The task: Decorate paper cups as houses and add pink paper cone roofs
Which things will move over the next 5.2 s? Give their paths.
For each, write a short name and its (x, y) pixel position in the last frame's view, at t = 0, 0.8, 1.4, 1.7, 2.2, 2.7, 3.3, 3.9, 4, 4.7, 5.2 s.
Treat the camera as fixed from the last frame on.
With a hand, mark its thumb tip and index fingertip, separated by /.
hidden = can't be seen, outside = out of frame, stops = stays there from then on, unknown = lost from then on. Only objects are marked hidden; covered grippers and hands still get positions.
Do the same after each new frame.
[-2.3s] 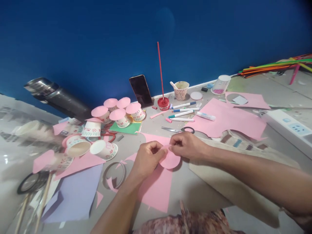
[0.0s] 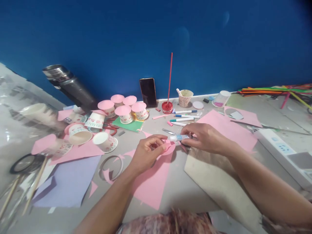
pink paper circle shaped into a cone: (168, 148) (165, 154) (166, 156) (165, 154) (166, 152) (170, 157) (171, 159) (170, 159) (170, 157) (169, 153) (169, 148)
white and blue glue stick: (179, 138) (171, 146) (170, 146) (170, 145) (174, 131) (182, 142) (183, 143) (183, 144) (182, 139) (181, 143) (189, 136)
left hand: (168, 146)/(165, 152) (162, 145)/(160, 150) (161, 146)/(160, 151) (161, 143)/(158, 150) (162, 145)/(158, 150) (166, 147)/(164, 154) (168, 148)/(165, 156) (167, 148)/(164, 155) (166, 147)/(163, 154) (168, 146)/(165, 151) (159, 133)/(170, 140)
right hand: (185, 139)/(186, 140) (172, 150)/(172, 147) (174, 143)/(178, 152) (171, 144)/(170, 147) (177, 138)/(173, 135) (168, 149)/(170, 150) (170, 148)/(172, 151) (173, 146)/(172, 149) (173, 148)/(170, 148) (170, 146)/(172, 147) (171, 140)/(172, 143)

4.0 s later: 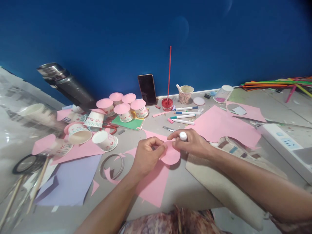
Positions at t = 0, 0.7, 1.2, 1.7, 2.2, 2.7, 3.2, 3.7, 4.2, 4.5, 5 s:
pink paper circle shaped into a cone: (171, 154) (170, 151) (170, 145) (166, 145) (161, 137) (165, 142) (167, 146) (168, 147) (169, 147) (169, 149) (183, 151)
white and blue glue stick: (183, 136) (180, 140) (190, 133) (183, 135) (174, 138) (175, 137) (174, 139) (176, 138) (176, 138) (175, 138) (183, 120)
left hand: (167, 145)/(164, 152) (169, 143)/(166, 149) (159, 130)/(171, 137) (171, 139)/(168, 134) (162, 135)/(160, 128) (171, 145)/(167, 129) (176, 151)/(173, 134) (174, 151)/(172, 135) (174, 152)/(171, 134) (177, 156)/(174, 140) (166, 153)/(177, 138)
right hand: (174, 145)/(171, 145) (171, 143)/(173, 144) (172, 137)/(173, 140) (173, 141)/(169, 133) (173, 142)/(169, 136) (174, 140)/(171, 134) (175, 141)/(171, 138) (175, 140)/(172, 138) (175, 140)/(174, 135) (175, 141)/(173, 136) (182, 122)/(178, 121)

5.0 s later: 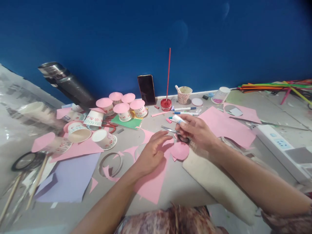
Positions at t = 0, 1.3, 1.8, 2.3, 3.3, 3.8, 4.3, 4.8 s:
pink paper circle shaped into a cone: (180, 151) (175, 136) (168, 145) (169, 146) (170, 149) (166, 143) stops
white and blue glue stick: (180, 121) (187, 129) (183, 137) (182, 138) (181, 138) (184, 133) (182, 135) (182, 137)
left hand: (163, 153)/(174, 138) (168, 146)/(171, 136) (168, 144)/(163, 151) (170, 145)/(166, 152) (173, 151)/(170, 156) (169, 145)/(166, 150) stops
right hand: (178, 123)/(176, 121) (178, 139)/(181, 140) (171, 146)/(173, 148) (170, 147)/(172, 150) (171, 148)/(173, 150) (170, 141)/(172, 144) stops

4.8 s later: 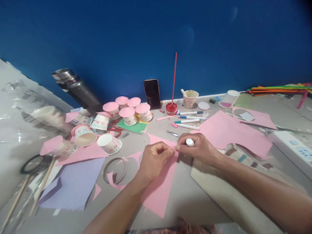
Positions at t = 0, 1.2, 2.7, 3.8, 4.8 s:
pink paper circle shaped into a cone: (174, 150) (175, 153) (174, 152) (174, 149) (172, 142)
white and blue glue stick: (190, 143) (189, 142) (189, 141) (190, 135) (190, 133)
left hand: (175, 149)/(173, 156) (180, 155)/(172, 162) (179, 153)/(174, 156) (168, 143)/(164, 147) (175, 147)/(169, 154)
right hand: (177, 147)/(178, 151) (178, 150)/(179, 152) (178, 151)/(183, 153) (179, 143)/(185, 145) (178, 138)/(184, 139)

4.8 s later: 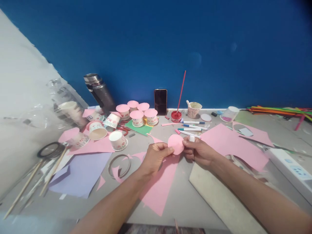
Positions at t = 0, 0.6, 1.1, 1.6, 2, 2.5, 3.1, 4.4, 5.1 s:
white and blue glue stick: (192, 138) (192, 139) (192, 139) (192, 141) (191, 141) (192, 141) (190, 136) hidden (215, 119)
left hand: (179, 148)/(172, 155) (179, 148)/(174, 155) (177, 146)/(176, 151) (179, 150)/(178, 150) (179, 150)/(177, 152) (179, 148)/(177, 151) (171, 141)/(168, 144) (161, 147)/(169, 148) (174, 145)/(173, 146)
right hand: (182, 141)/(186, 144) (181, 142)/(187, 145) (182, 142)/(187, 144) (181, 143)/(187, 146) (181, 144)/(187, 147) (181, 144)/(187, 147) (183, 141)/(183, 141) (208, 125)/(203, 121) (179, 147)/(188, 153)

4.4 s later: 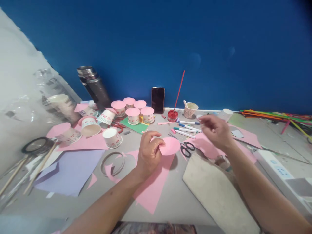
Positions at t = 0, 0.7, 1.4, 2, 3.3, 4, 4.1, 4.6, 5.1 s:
pink paper circle shaped into a cone: (169, 146) (171, 148) (156, 136) (158, 135) (157, 140) (156, 143) stops
white and blue glue stick: hidden (210, 120) (210, 120) (212, 117) (161, 140) (161, 139) (160, 141) (160, 139) (157, 141)
left hand: (156, 146)/(164, 147) (169, 144)/(168, 145) (155, 134)/(147, 141) (155, 131)/(148, 134) (155, 141)/(156, 132) (156, 138)/(153, 131) (152, 134)/(154, 132) (154, 138)/(155, 132) (153, 141)/(152, 130)
right hand: (203, 126)/(199, 121) (174, 147)/(183, 152) (213, 94)/(212, 101) (209, 118)/(211, 121) (159, 141)/(162, 139) (159, 140)/(163, 138) (158, 143)/(161, 140) (158, 141)/(162, 139) (156, 144)/(159, 142)

